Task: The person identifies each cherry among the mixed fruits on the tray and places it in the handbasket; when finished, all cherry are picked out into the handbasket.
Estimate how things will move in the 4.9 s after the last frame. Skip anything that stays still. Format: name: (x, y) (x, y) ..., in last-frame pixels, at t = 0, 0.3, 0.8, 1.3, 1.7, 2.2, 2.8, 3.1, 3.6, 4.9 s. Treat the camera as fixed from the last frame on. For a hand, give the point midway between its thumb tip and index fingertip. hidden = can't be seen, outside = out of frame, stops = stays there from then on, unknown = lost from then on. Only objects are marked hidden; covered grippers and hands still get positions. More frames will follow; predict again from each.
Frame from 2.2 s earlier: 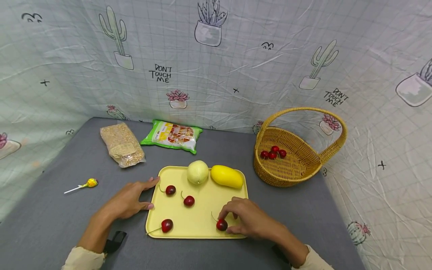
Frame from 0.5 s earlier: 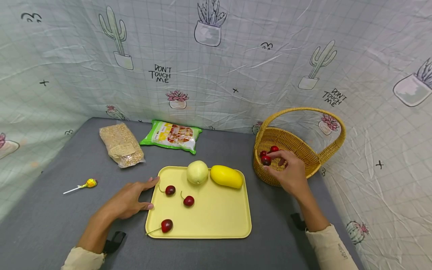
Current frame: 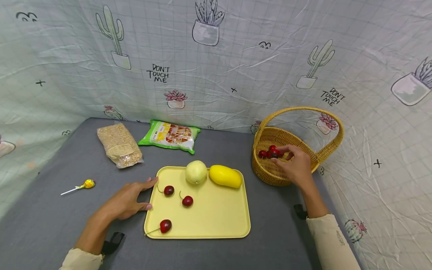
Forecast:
right hand: (274, 155) (276, 155) (275, 159) (274, 159) (274, 158) (266, 153) (233, 167) (216, 182) (192, 200) (190, 208)

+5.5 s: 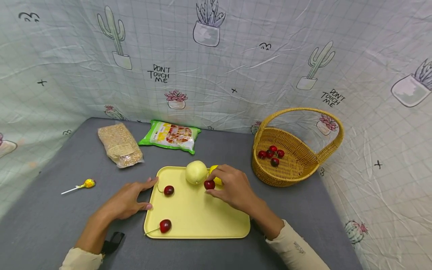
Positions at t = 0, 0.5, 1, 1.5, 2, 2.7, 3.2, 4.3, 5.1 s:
red cherry: (209, 184) (232, 166) (256, 156) (273, 152) (284, 153) (285, 157) (284, 157) hidden (282, 158)
right hand: (206, 189) (229, 169) (254, 157) (272, 151) (282, 152) (284, 157) (282, 159) (278, 150) (235, 168)

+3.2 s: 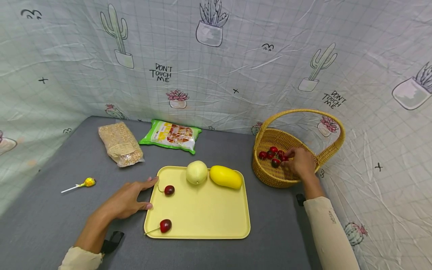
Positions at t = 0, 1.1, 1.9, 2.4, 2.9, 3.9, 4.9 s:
red cherry: (165, 226) (165, 226) (165, 226) (165, 226) (165, 226) (166, 229) (187, 209)
right hand: (283, 160) (279, 151) (237, 169) (204, 192) (179, 216) (163, 234) (183, 214)

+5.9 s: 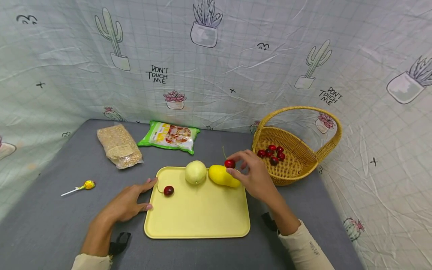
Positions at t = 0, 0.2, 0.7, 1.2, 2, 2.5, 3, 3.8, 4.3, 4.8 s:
red cherry: (229, 164) (239, 158) (260, 150) (280, 149) (282, 158) (281, 160) stops
right hand: (225, 167) (234, 161) (258, 151) (278, 148) (281, 158) (280, 160) (281, 153) (245, 154) (217, 167) (192, 182)

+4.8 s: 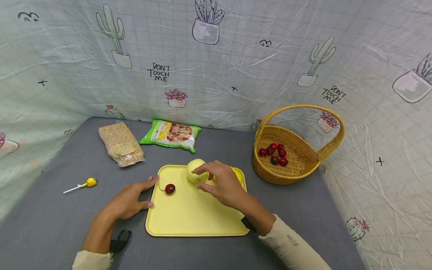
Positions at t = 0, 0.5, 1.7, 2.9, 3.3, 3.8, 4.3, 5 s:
red cherry: (170, 189) (170, 189) (171, 193) (220, 163) (238, 156) (260, 150) (275, 147) hidden
right hand: (193, 181) (172, 192) (167, 197) (215, 166) (234, 159) (256, 151) (273, 147) unknown

